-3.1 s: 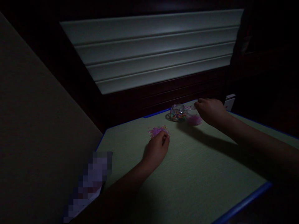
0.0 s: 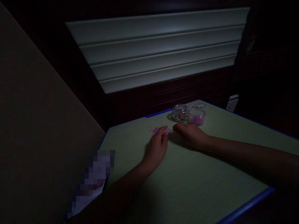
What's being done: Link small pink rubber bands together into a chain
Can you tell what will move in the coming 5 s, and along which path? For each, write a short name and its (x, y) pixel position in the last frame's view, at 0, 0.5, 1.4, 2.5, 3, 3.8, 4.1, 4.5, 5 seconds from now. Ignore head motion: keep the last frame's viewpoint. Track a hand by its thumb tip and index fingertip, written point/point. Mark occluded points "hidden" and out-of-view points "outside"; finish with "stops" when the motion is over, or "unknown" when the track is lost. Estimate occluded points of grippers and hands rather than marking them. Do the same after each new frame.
left hand: (167, 134)/(168, 127) (168, 135)/(171, 134) (168, 136)/(171, 135) (169, 136)/(170, 134) (171, 137)/(171, 133) (168, 135)/(169, 135) (168, 135)/(170, 134) (169, 136)/(170, 134) (170, 136)/(170, 136)
right hand: (178, 132)/(175, 131) (179, 134)/(176, 133) (175, 129)/(178, 135) (174, 132)/(173, 135) (174, 131)/(173, 134) (174, 129)/(178, 137) (174, 131)/(177, 139) (174, 132)/(174, 136) (175, 133)/(174, 135)

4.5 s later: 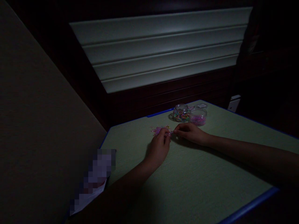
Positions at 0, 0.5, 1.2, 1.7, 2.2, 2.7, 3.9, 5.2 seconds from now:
small pink rubber band: (172, 132) (172, 132) (179, 125) (193, 108) hidden hidden hidden hidden
right hand: (175, 132)/(175, 135) (176, 132)/(175, 135) (184, 125)/(182, 126) (200, 109)/(200, 111) (186, 120)/(181, 120) (175, 135)/(173, 132) (177, 135)/(175, 136) (177, 133)/(175, 135)

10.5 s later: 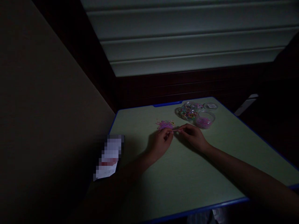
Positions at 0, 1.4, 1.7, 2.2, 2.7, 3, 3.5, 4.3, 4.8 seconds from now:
small pink rubber band: (176, 131) (179, 131) (203, 114) (207, 113) hidden hidden hidden hidden hidden
right hand: (180, 131)/(178, 130) (185, 131)/(182, 131) (208, 115)/(207, 115) (213, 114)/(211, 113) (189, 129)/(187, 129) (183, 137)/(181, 137) (180, 137)/(177, 137) (186, 133)/(185, 133) (189, 132)/(185, 130)

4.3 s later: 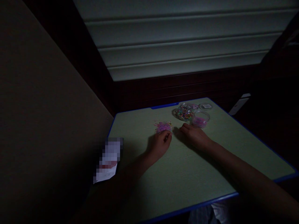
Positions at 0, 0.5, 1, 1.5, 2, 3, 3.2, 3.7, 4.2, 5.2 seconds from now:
small pink rubber band: (178, 129) (179, 129) (177, 131) (176, 133) (175, 134) (176, 130) (175, 131) (176, 132) (176, 134) (176, 135)
left hand: (171, 136)/(172, 136) (173, 136)/(173, 129) (173, 136)/(173, 131) (173, 136)/(174, 136) (171, 136)/(172, 136) (171, 134)/(173, 132) (171, 135)/(173, 130) (172, 136)/(174, 134) (171, 136)/(172, 136) (172, 137)/(173, 137)

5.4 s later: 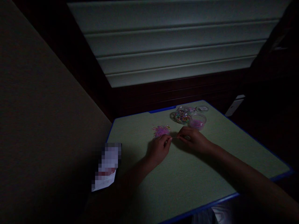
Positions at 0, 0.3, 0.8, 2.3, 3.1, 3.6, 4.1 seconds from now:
small pink rubber band: (175, 138) (179, 130) (198, 116) hidden hidden hidden hidden
small pink rubber band: hidden hidden hidden hidden (178, 129) (175, 135) (173, 135)
right hand: (180, 139)/(178, 139) (186, 132)/(183, 133) (204, 117)/(203, 116) (175, 138)/(173, 136) (183, 131)/(181, 131) (180, 137)/(176, 137) (179, 139)/(176, 138)

